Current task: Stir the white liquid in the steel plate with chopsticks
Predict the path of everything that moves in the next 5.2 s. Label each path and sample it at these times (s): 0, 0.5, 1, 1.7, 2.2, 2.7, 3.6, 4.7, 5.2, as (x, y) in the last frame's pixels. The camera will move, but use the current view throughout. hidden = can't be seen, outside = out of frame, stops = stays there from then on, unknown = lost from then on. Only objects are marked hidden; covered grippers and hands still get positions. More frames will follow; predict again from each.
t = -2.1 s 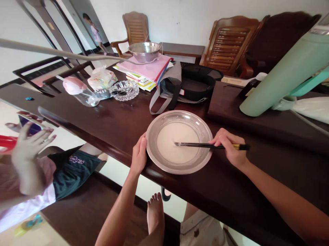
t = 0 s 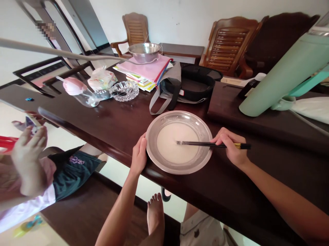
black chopsticks with gold bands: (214, 144) (208, 141) (206, 148) (205, 144) (211, 147) (212, 140) (208, 140) (206, 147) (212, 144)

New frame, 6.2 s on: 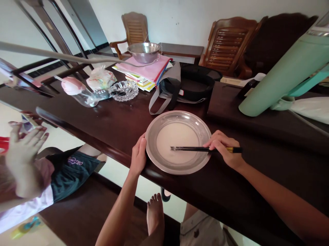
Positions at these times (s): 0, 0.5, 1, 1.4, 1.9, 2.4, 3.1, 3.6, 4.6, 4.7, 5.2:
black chopsticks with gold bands: (207, 149) (214, 144) (208, 142) (214, 143) (207, 142) (208, 148) (206, 142) (211, 146) (205, 146) (209, 140) (206, 146)

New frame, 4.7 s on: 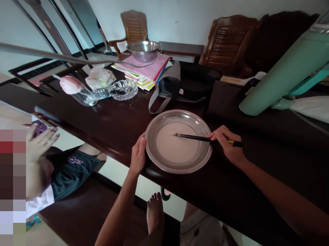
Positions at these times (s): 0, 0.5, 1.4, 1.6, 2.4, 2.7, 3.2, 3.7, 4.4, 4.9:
black chopsticks with gold bands: (209, 139) (206, 146) (209, 147) (213, 140) (205, 146) (206, 146) (215, 140) (205, 143) (209, 139) (209, 146)

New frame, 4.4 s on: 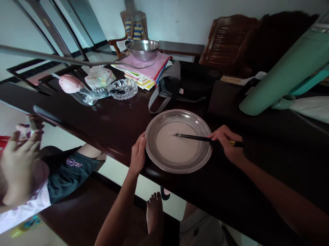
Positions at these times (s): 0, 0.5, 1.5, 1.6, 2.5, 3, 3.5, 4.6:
black chopsticks with gold bands: (209, 139) (210, 146) (205, 146) (211, 140) (206, 142) (212, 146) (211, 140) (213, 144)

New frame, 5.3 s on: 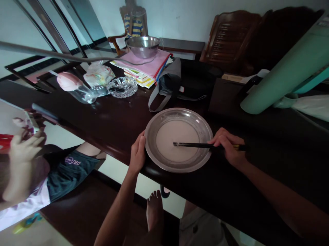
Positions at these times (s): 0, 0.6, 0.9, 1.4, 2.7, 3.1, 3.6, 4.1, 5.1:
black chopsticks with gold bands: (210, 146) (214, 143) (214, 143) (210, 138) (214, 138) (214, 142) (211, 138) (207, 144) (208, 140)

